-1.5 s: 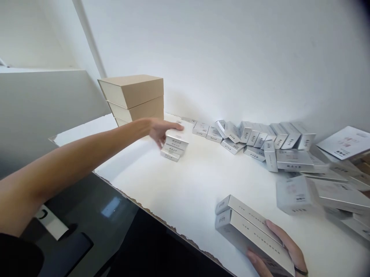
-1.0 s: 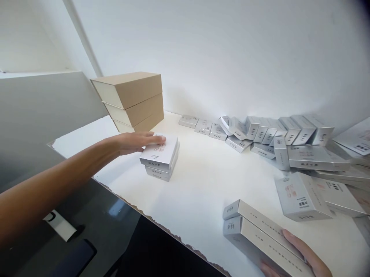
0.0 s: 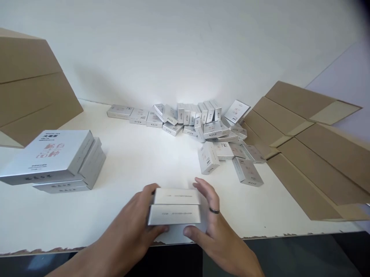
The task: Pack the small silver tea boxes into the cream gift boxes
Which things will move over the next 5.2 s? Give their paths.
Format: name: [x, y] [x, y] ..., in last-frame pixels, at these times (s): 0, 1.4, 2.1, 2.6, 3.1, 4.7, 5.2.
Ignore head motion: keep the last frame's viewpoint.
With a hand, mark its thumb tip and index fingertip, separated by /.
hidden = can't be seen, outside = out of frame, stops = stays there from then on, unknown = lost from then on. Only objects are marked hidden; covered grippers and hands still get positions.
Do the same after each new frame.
silver tea box: [175, 215] [159, 230] [156, 228] [158, 229] [160, 231] [160, 229] [152, 234]
silver tea box: [176, 197] [157, 208] [155, 207] [156, 208] [157, 209] [156, 209] [147, 211]
silver tea box: [208, 158] [167, 168] [168, 161] [140, 184] [192, 164] [161, 189] [144, 193]
left hand: [161, 222]/[160, 194] [154, 235]/[141, 205] [154, 236]/[140, 199] [150, 244]/[130, 182] [153, 257]/[135, 189] [152, 255]/[135, 186] [145, 234]/[133, 184]
right hand: [190, 221]/[204, 181] [177, 177]/[174, 161] [178, 170]/[173, 151] [152, 198]/[154, 160] [194, 175]/[194, 154] [182, 194]/[188, 164] [234, 178]/[253, 170]

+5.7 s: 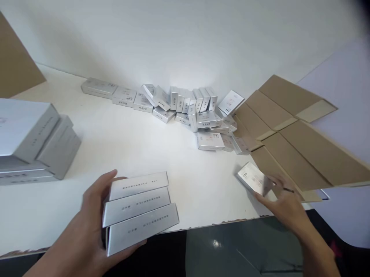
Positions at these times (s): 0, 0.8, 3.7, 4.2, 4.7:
silver tea box: [142, 229] [149, 229] outside outside outside
silver tea box: [136, 205] [144, 206] outside outside outside
silver tea box: [139, 185] [144, 187] outside outside outside
silver tea box: [254, 179] [132, 164] outside outside outside
left hand: [138, 225]/[118, 173] [138, 246]/[120, 177] outside unknown
right hand: [252, 191]/[263, 176] [180, 175]/[181, 155] unknown

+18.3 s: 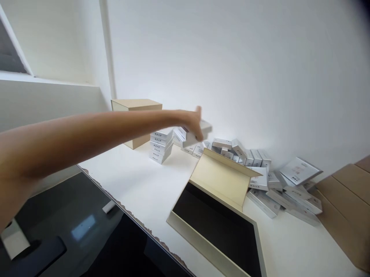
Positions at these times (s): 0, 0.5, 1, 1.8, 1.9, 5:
silver tea box: hidden [219, 190] [220, 182] [330, 263] [333, 270] hidden
silver tea box: hidden [193, 207] [195, 203] [210, 193] [209, 205] hidden
silver tea box: [162, 135] [162, 135] [162, 135] [162, 135] [162, 135] [255, 217]

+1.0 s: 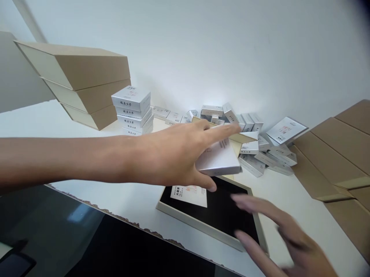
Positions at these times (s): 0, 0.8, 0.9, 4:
silver tea box: [219, 158] [349, 231] [350, 236] hidden
silver tea box: [189, 195] [210, 178] [208, 192] hidden
silver tea box: [131, 98] [131, 98] [131, 98] [303, 223]
left hand: [214, 185]/[232, 131] [214, 161]/[202, 175] [214, 169]/[200, 178] [252, 228]/[268, 155]

